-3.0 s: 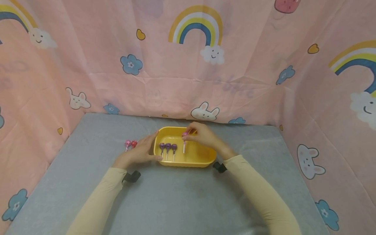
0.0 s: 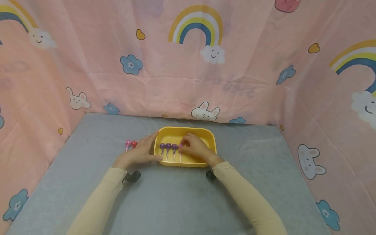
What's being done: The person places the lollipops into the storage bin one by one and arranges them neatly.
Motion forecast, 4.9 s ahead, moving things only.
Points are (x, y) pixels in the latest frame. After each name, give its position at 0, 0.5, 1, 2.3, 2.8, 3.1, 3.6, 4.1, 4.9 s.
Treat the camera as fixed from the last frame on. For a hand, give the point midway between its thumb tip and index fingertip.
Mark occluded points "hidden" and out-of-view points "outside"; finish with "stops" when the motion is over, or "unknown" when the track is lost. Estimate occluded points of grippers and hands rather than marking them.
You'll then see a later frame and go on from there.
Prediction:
right hand: (185, 147) (185, 148) (185, 147) (212, 138) (215, 146) stops

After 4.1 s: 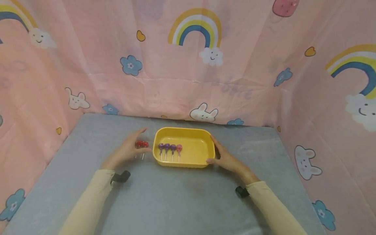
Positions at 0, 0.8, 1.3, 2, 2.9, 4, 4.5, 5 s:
pink lollipop: (126, 145) (126, 145) (126, 145) (126, 145) (126, 145) (136, 137) (146, 135) (155, 133)
left hand: (155, 139) (134, 137) (133, 141) (134, 142) (134, 142) (143, 134) (153, 132) (163, 131)

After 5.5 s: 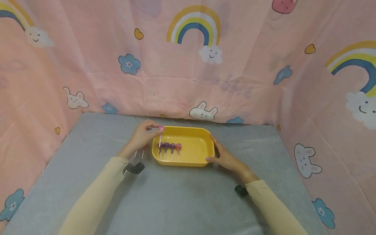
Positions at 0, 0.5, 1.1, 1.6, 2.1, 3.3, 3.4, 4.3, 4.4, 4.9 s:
pink lollipop: (162, 131) (169, 131) (176, 132) (181, 135) (183, 139) (184, 145) (184, 145) (186, 146) stops
left hand: (169, 129) (176, 128) (183, 129) (188, 133) (189, 137) (191, 143) stops

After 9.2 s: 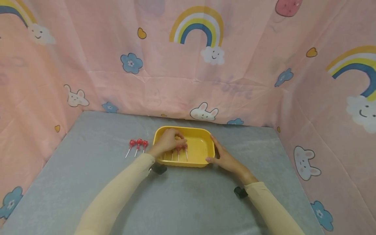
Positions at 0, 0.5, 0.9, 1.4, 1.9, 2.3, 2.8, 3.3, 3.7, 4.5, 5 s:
red lollipop: (132, 145) (132, 145) (132, 145) (132, 145) (132, 144) (132, 144) (132, 143) (137, 136) (148, 132) (171, 131) (178, 129)
left hand: (190, 140) (182, 134) (164, 129) (147, 133) (142, 140) (141, 141) (141, 141) (146, 134) (156, 128) (179, 127) (185, 126)

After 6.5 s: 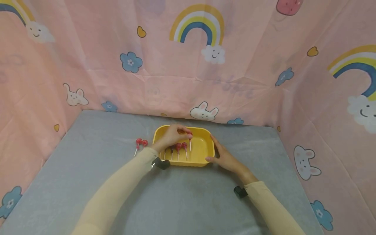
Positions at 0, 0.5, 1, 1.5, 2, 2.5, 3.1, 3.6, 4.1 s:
red lollipop: (190, 137) (191, 140) (191, 142) (191, 144) (191, 146) stops
left hand: (197, 135) (198, 138) (198, 139) (198, 142) (198, 143) stops

